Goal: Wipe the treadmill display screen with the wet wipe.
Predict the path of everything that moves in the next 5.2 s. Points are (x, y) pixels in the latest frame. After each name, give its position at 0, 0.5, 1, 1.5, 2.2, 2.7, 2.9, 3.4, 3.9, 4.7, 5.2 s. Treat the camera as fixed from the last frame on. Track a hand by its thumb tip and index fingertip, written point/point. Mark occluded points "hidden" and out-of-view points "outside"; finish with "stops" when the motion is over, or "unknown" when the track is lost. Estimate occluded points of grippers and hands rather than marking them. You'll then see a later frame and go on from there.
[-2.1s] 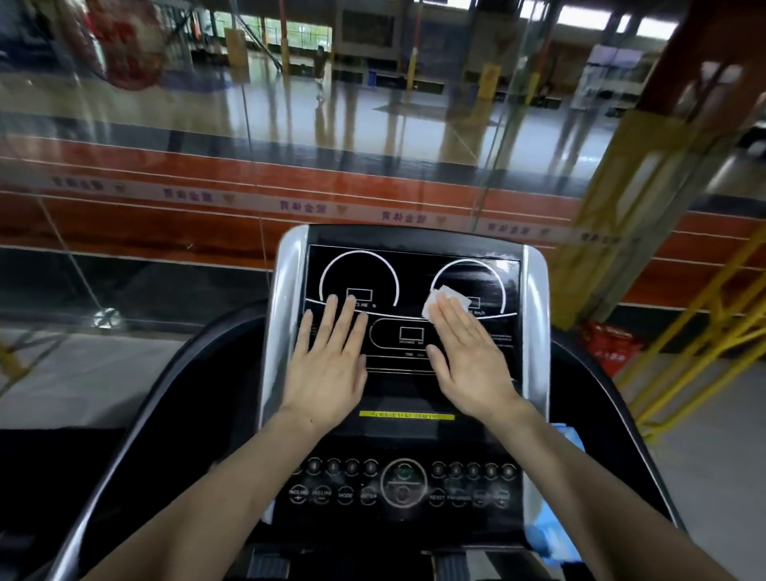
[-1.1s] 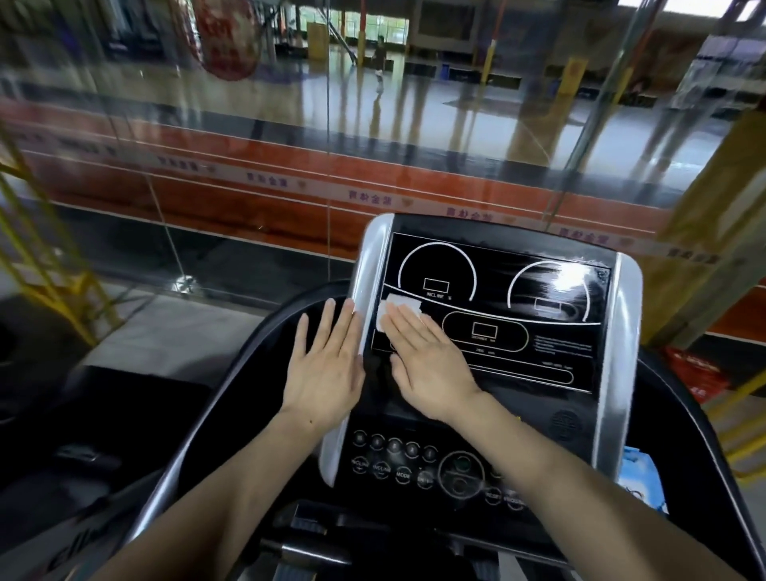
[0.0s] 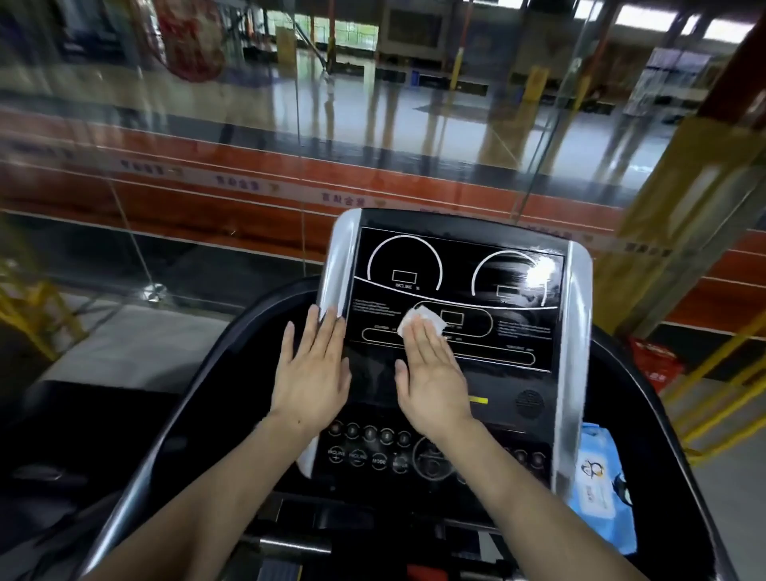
white wet wipe: (423, 321) (419, 342) (532, 365) (445, 380) (386, 386) (415, 381) (394, 351) (379, 356) (443, 375) (536, 386) (542, 394)
left hand: (345, 359)/(336, 318) (345, 372)/(339, 335) (445, 373)/(436, 343) (365, 407)/(355, 382) (326, 415)/(329, 383) (325, 417)/(330, 387) (326, 418)/(331, 388) (338, 419)/(338, 388) (370, 412)/(371, 378) (406, 412)/(409, 378) (402, 410)/(406, 375)
right hand: (403, 359)/(413, 323) (425, 380)/(411, 343) (556, 406)/(531, 371) (463, 394)/(453, 376) (417, 416)/(384, 395) (433, 402)/(409, 387) (411, 380)/(390, 359) (396, 386)/(375, 362) (455, 403)/(443, 373) (540, 380)/(530, 385) (547, 386)/(540, 397)

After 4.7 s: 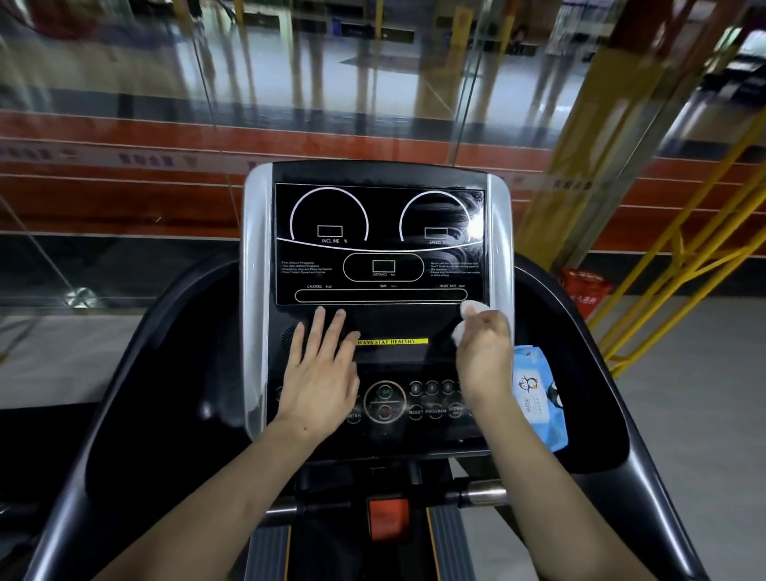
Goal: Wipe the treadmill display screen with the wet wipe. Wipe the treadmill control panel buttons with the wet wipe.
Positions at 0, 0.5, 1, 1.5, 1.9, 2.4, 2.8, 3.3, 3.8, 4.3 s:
white wet wipe: (469, 317) (476, 324) (338, 318) (275, 341) (281, 349) (372, 421) (410, 436) (440, 426) (431, 417) (445, 426)
left hand: (350, 365)/(349, 332) (345, 363)/(346, 330) (272, 375)/(262, 335) (243, 382)/(239, 333) (241, 383)/(239, 333) (290, 418)/(292, 384) (382, 428)/(392, 417) (422, 420)/(422, 405) (416, 404)/(423, 404) (441, 420)/(431, 397)
right hand: (472, 312)/(464, 318) (479, 316)/(474, 328) (340, 309)/(332, 319) (275, 349)/(276, 344) (287, 358)/(280, 358) (378, 421)/(369, 405) (421, 430)/(409, 421) (457, 420)/(453, 415) (444, 430)/(438, 411) (459, 398)/(475, 393)

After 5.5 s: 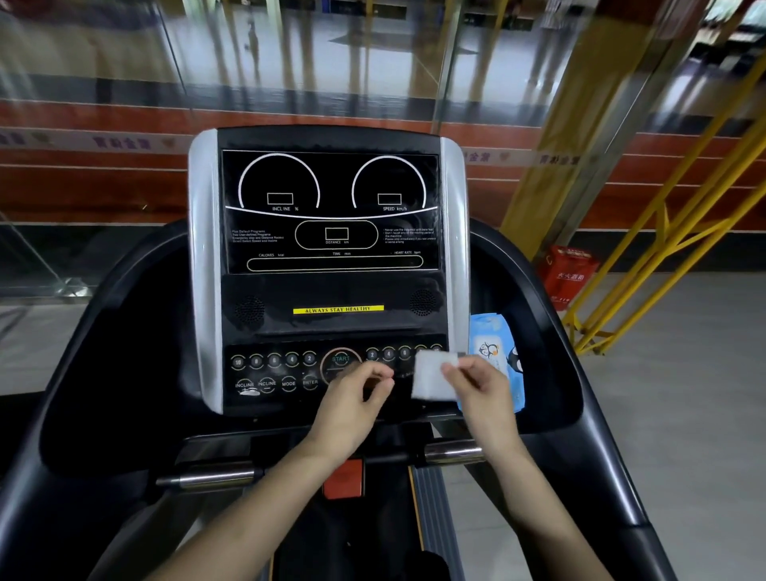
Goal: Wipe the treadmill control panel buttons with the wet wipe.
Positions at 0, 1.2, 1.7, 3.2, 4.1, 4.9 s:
white wet wipe: (434, 375) (437, 357) (432, 357) (390, 388) (362, 389) (327, 382)
left hand: (390, 380)/(393, 374) (369, 386)/(377, 350) (371, 382)/(377, 347) (332, 395)/(325, 347) (298, 404)/(290, 356) (270, 414)/(261, 364)
right hand: (445, 367)/(446, 372) (417, 395)/(433, 356) (417, 395)/(428, 356) (375, 425)/(383, 383) (344, 427)/(355, 385) (307, 416)/(321, 375)

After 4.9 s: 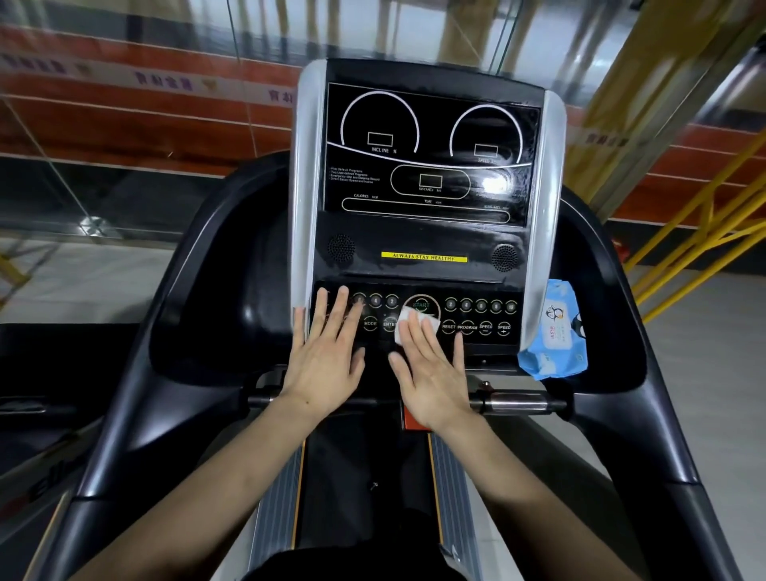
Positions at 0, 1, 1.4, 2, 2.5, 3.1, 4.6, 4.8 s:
white wet wipe: (415, 323) (384, 328) (374, 330) (354, 298) (338, 290) (329, 325) (356, 328) (359, 329)
left hand: (359, 348)/(354, 300) (319, 346)/(304, 300) (319, 346)/(304, 299) (302, 342)/(296, 297) (295, 342)/(289, 296) (290, 347)/(289, 295) (294, 347)/(289, 295) (295, 342)/(290, 295)
right hand: (396, 352)/(406, 317) (367, 359)/(377, 321) (357, 366)/(366, 326) (337, 332)/(345, 295) (320, 325)/(329, 286) (325, 364)/(321, 326) (352, 331)/(349, 327) (361, 320)/(357, 317)

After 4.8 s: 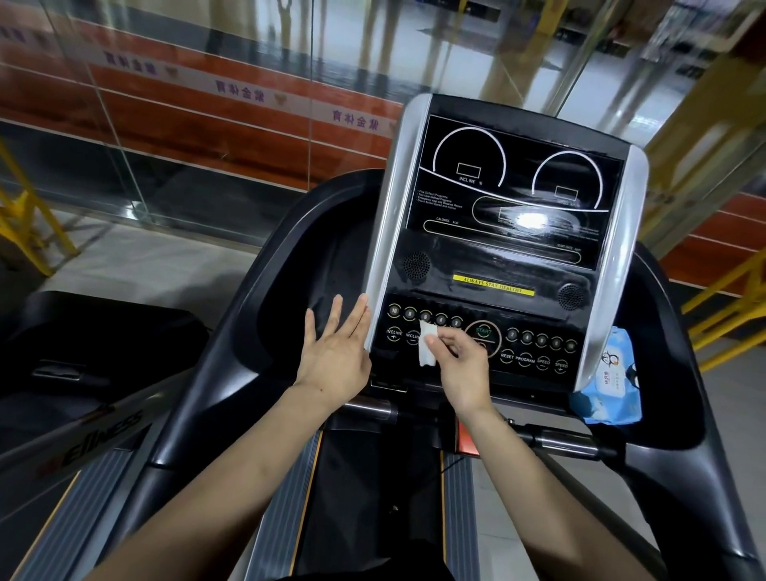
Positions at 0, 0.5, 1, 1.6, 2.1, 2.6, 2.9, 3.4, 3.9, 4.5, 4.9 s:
white wet wipe: (427, 344) (438, 321) (425, 314) (413, 308) (387, 330) (449, 317) (396, 305) (438, 312) (580, 336) (571, 370) (537, 354)
left hand: (365, 348)/(365, 302) (365, 345)/(367, 300) (362, 340)/(368, 291) (359, 341)/(368, 291) (353, 343)/(368, 291) (355, 343)/(368, 292) (359, 341)/(369, 292) (393, 345)/(404, 296) (476, 355)/(498, 307) (483, 362)/(503, 316) (480, 363)/(497, 316)
right hand: (429, 336)/(427, 333) (441, 316)/(442, 315) (429, 314)/(429, 314) (413, 313)/(417, 308) (398, 332)/(397, 334) (452, 319)/(452, 323) (408, 303)/(406, 315) (444, 314)/(445, 319) (590, 339)/(584, 347) (574, 378)/(575, 381) (547, 364)/(549, 365)

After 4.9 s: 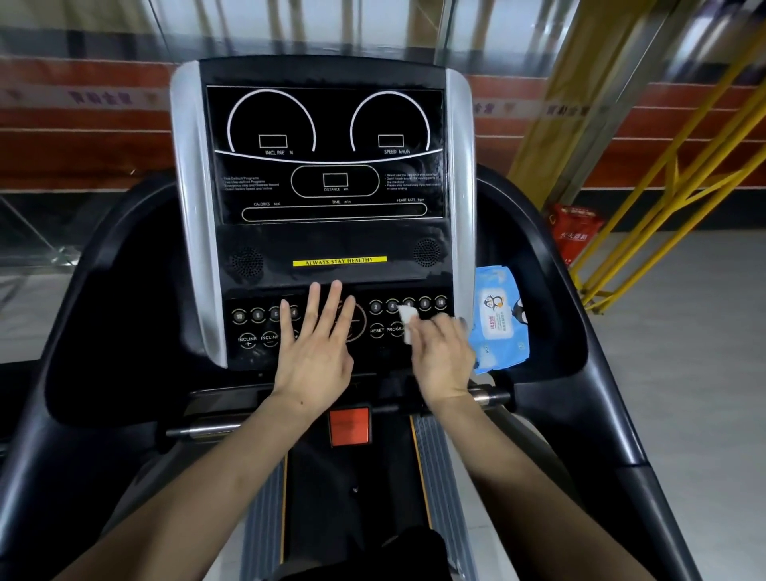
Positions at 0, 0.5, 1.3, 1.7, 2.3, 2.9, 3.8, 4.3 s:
white wet wipe: (408, 321) (418, 326) (304, 335) (321, 329) (252, 345) (268, 348) (223, 352) (303, 353)
left hand: (341, 348)/(344, 295) (322, 351)/(324, 300) (265, 367)/(261, 313) (241, 377)/(235, 322) (206, 390)/(196, 333) (189, 389)/(192, 332) (188, 390)/(195, 334) (247, 393)/(247, 336)
right hand: (420, 328)/(421, 329) (428, 334)/(430, 340) (309, 339)/(312, 346) (325, 341)/(324, 343) (257, 344)/(263, 348) (280, 351)/(281, 351) (232, 365)/(232, 372) (313, 357)/(315, 365)

